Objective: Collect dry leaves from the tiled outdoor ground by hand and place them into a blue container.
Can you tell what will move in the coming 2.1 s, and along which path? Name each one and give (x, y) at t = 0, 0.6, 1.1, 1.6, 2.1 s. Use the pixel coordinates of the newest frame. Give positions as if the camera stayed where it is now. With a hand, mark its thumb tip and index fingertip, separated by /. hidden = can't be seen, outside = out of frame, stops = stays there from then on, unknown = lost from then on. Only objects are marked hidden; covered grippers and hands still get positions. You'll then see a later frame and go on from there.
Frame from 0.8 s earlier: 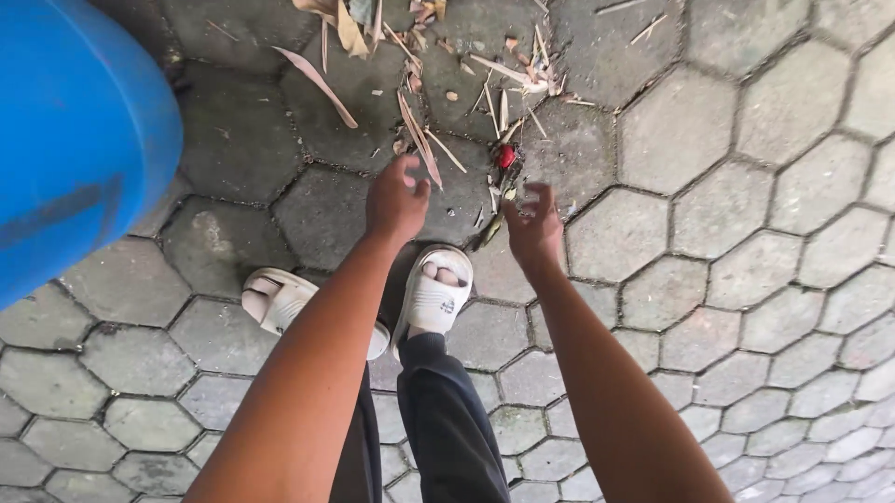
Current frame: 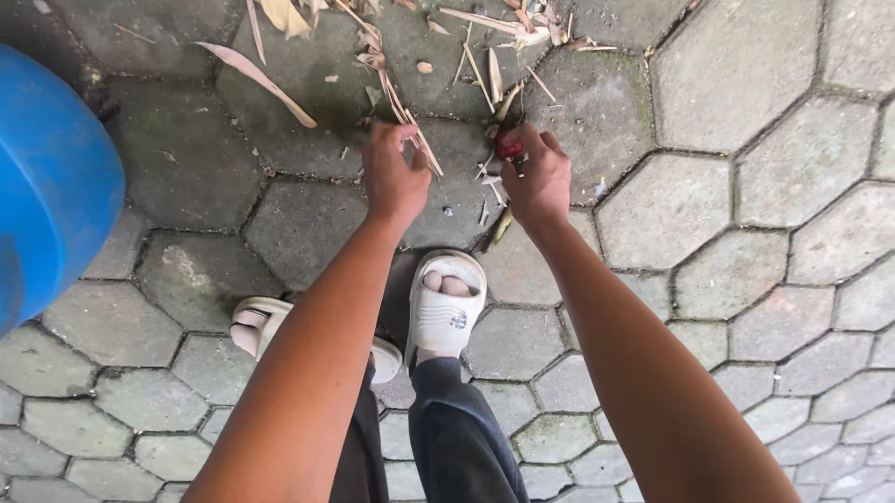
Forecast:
thin dry leaves bunch: (411, 130) (398, 121) (474, 181) hidden hidden
small red scrap: (510, 147) (503, 159) (567, 186) hidden hidden
left hand: (424, 153)/(414, 130) (414, 149)/(410, 146) (484, 205)/(481, 200) outside unknown
right hand: (512, 167)/(513, 143) (498, 174)/(505, 157) (555, 201)/(573, 181) outside unknown

